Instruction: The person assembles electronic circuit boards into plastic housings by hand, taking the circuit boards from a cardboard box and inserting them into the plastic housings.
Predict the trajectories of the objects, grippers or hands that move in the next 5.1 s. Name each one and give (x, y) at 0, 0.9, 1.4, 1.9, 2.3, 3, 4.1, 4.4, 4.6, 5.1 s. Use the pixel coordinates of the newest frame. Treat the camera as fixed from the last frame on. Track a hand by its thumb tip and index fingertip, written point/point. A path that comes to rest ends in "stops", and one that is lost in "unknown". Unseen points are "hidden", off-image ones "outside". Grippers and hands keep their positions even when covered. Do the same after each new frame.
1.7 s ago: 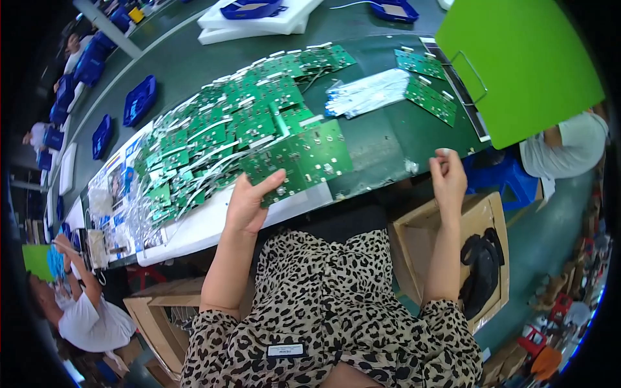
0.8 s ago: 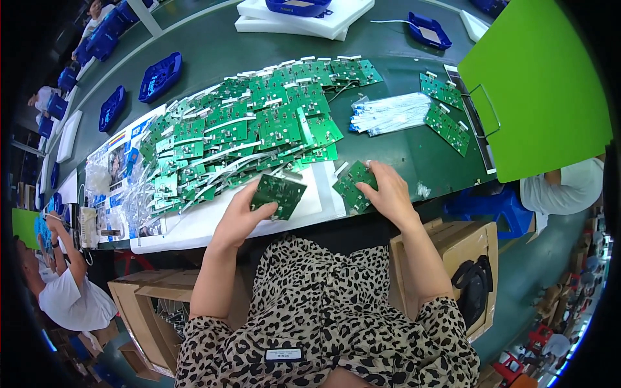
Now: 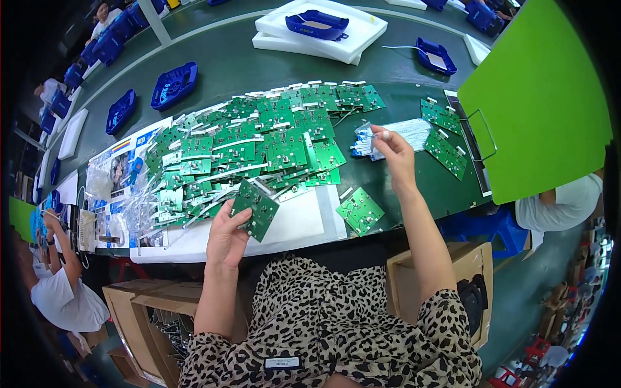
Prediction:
green circuit board: (254, 210) (302, 239) (306, 239) (306, 253) (306, 259) (307, 260) (327, 209) (409, 154) (419, 181) (409, 148)
blue plastic housing: (175, 85) (175, 85) (175, 85) (175, 85) (175, 85) (175, 85) (175, 85) (175, 85) (204, 58) outside
white ribbon cable: (374, 136) (294, 219) (312, 226) (328, 227) (328, 232) (329, 230) (404, 223) (420, 221) (433, 230) (419, 239)
left hand: (249, 209)/(242, 197) (299, 226)/(302, 227) (300, 229)/(305, 227) (304, 240)/(307, 237) (305, 244)/(307, 244) (304, 242)/(308, 240) (318, 178)/(325, 203) (217, 70)/(225, 73) (218, 86)/(214, 93) (261, 87)/(262, 77)
right hand: (375, 141)/(375, 142) (303, 222)/(304, 215) (312, 227)/(315, 220) (324, 226)/(328, 221) (321, 232)/(326, 228) (318, 231)/(324, 225) (348, 194)/(346, 185) (419, 162)/(417, 153) (432, 187)/(429, 181) (421, 153)/(417, 142)

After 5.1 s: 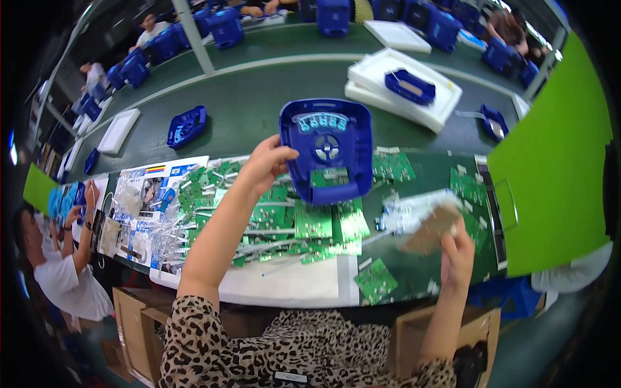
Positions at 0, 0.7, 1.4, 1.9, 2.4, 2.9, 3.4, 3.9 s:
green circuit board: (430, 230) (367, 252) (349, 252) (334, 183) (317, 157) (299, 129) stops
green circuit board: (376, 280) (376, 280) (376, 280) (376, 280) (376, 280) (376, 280) (377, 299) (288, 283)
blue plastic housing: (326, 150) (369, 298) (352, 304) (340, 217) (257, 102) (300, 125) stops
white ribbon cable: (416, 321) (392, 342) (372, 318) (405, 226) (221, 103) (273, 116) stops
left hand: (296, 154)/(298, 143) (345, 261)/(337, 231) (331, 262)/(319, 233) (300, 165)/(303, 175) (249, 104)/(250, 106) (373, 227)/(384, 213) (366, 303)/(376, 295) (292, 279)/(295, 263)
right hand: (440, 237)/(438, 225) (383, 253)/(391, 252) (363, 247)/(378, 251) (444, 250)/(447, 245) (464, 289)/(463, 286) (429, 288)/(430, 285) (407, 264)/(410, 260) (365, 245)/(369, 241)

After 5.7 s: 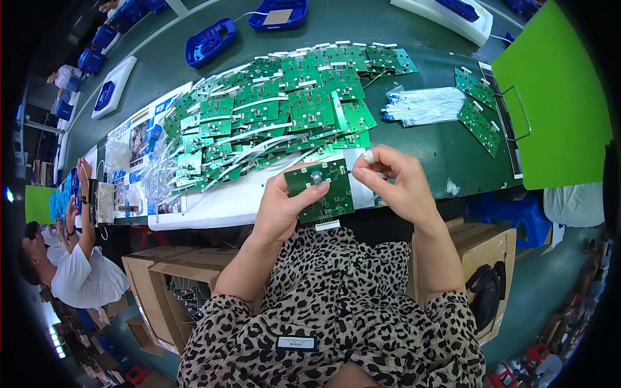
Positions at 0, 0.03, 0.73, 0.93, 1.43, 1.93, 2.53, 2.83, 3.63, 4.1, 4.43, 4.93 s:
green circuit board: (320, 192) (321, 193) (322, 200) (326, 200) (320, 180) (416, 103) (445, 128) (397, 89) (360, 131) (349, 134) (339, 126) (337, 125)
blue plastic housing: (211, 43) (211, 43) (211, 43) (211, 43) (211, 43) (211, 43) (216, 24) (295, 21) (388, 150) (375, 158) (364, 152) (344, 151)
white ribbon cable: (382, 176) (383, 176) (377, 178) (377, 179) (362, 166) (382, 162) (416, 156) (414, 179) (382, 215) (378, 204) (371, 200) (369, 198)
left hand: (326, 186)/(326, 168) (326, 186)/(326, 168) (330, 193)/(331, 177) (333, 195)/(334, 179) (327, 171)/(329, 158) (256, 32)/(269, 50) (195, 47)/(193, 47) (246, 70)/(248, 63) (338, 139)/(320, 110) (331, 145)/(314, 120) (321, 136)/(306, 113) (322, 137)/(306, 113)
right hand: (359, 169)/(362, 168) (359, 170)/(363, 170) (356, 179)/(362, 178) (355, 182)/(363, 178) (364, 169)/(360, 156) (433, 130)/(434, 125) (456, 151)/(453, 141) (414, 108)/(408, 100) (377, 141)/(389, 144) (363, 142)/(381, 144) (352, 134)/(376, 137) (352, 133)/(375, 134)

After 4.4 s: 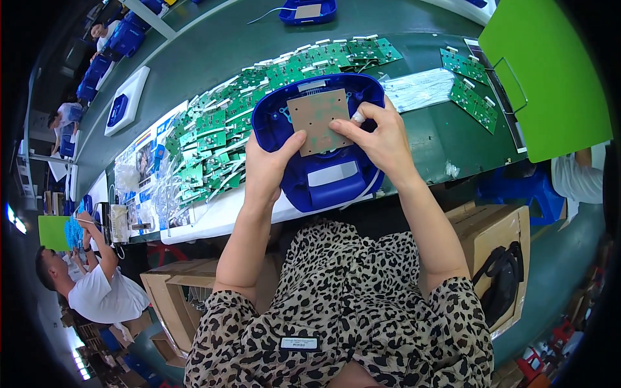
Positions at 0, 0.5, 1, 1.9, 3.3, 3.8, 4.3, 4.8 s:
green circuit board: (320, 122) (315, 123) (308, 128) (309, 117) (249, 28) stops
green circuit board: (463, 96) (463, 96) (463, 96) (463, 96) (463, 96) (437, 87) (332, 159) (329, 168)
green circuit board: (485, 114) (485, 114) (485, 114) (485, 114) (478, 123) (474, 113) (388, 128) (378, 135)
blue plastic housing: (320, 141) (319, 142) (320, 153) (318, 141) (249, 23) stops
white ribbon cable: (367, 191) (361, 190) (368, 181) (384, 161) (228, 17) stops
left hand: (304, 135)/(289, 116) (307, 135)/(290, 115) (273, 112)/(292, 114) (287, 101)/(293, 104) (222, 51)/(232, 52) (363, 105)/(358, 78) (334, 167)/(351, 143) (323, 171)/(343, 151)
right hand: (335, 129)/(361, 128) (336, 127)/(360, 125) (346, 154)/(317, 137) (386, 117)/(375, 108) (485, 110)/(488, 105) (500, 99)/(502, 89) (429, 132)/(439, 119) (404, 158)/(413, 157)

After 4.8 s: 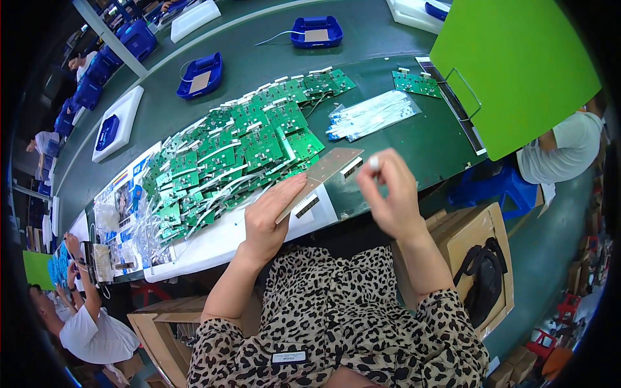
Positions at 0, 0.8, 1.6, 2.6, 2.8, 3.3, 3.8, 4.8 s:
green circuit board: (295, 197) (307, 187) (276, 187) (288, 214) (292, 215) (268, 208) (253, 221) (285, 214)
green circuit board: (336, 162) (331, 151) (329, 166) (323, 206) (314, 203) (328, 181) (321, 188) (321, 188)
left hand: (288, 200)/(303, 180) (293, 194)/(306, 172) (279, 183)/(279, 170) (291, 216)/(295, 199) (291, 215)/(297, 194) (263, 214)/(258, 199) (244, 218)/(238, 209) (280, 219)/(276, 198)
right hand: (358, 180)/(367, 177) (331, 192)/(337, 190) (411, 185)/(419, 188) (340, 203)/(327, 193) (336, 201)/(321, 193) (356, 173)/(361, 157) (341, 129)/(338, 125) (298, 187)/(292, 178)

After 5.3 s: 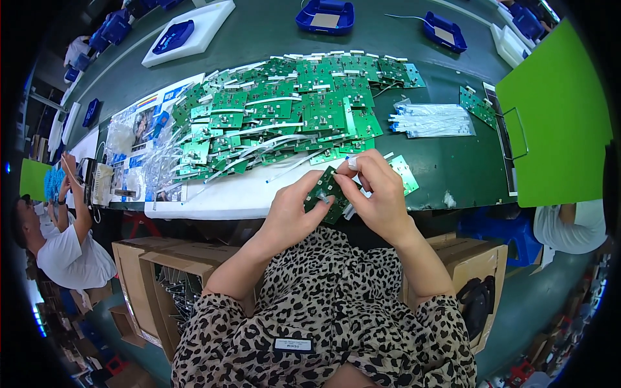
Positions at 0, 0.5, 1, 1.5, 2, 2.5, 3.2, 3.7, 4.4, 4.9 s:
green circuit board: (328, 196) (328, 207) (329, 218) (331, 221) (332, 222) (331, 227) (317, 216) (411, 149) (436, 170) (447, 148)
blue plastic housing: (173, 37) (173, 37) (173, 37) (173, 37) (173, 37) (173, 37) (173, 37) (173, 37) (205, 23) outside
white ribbon cable: (357, 184) (368, 175) (379, 191) (373, 194) (374, 197) (375, 198) (354, 182) (417, 230) (450, 199) (457, 206)
left hand: (331, 199)/(332, 176) (331, 208)/(332, 192) (335, 223)/(336, 204) (336, 226)/(338, 208) (336, 226)/(338, 207) (337, 230)/(339, 214) (325, 214)/(332, 198) (269, 77)/(277, 82) (220, 31)/(211, 30) (247, 18)/(242, 17)
right hand: (343, 177)/(351, 172) (379, 176)/(371, 167) (361, 193)/(363, 191) (359, 198)/(362, 195) (359, 202)/(362, 198) (354, 204)/(357, 202) (361, 191)/(353, 168) (424, 159)/(425, 157) (440, 163)/(440, 167) (455, 149)/(443, 143)

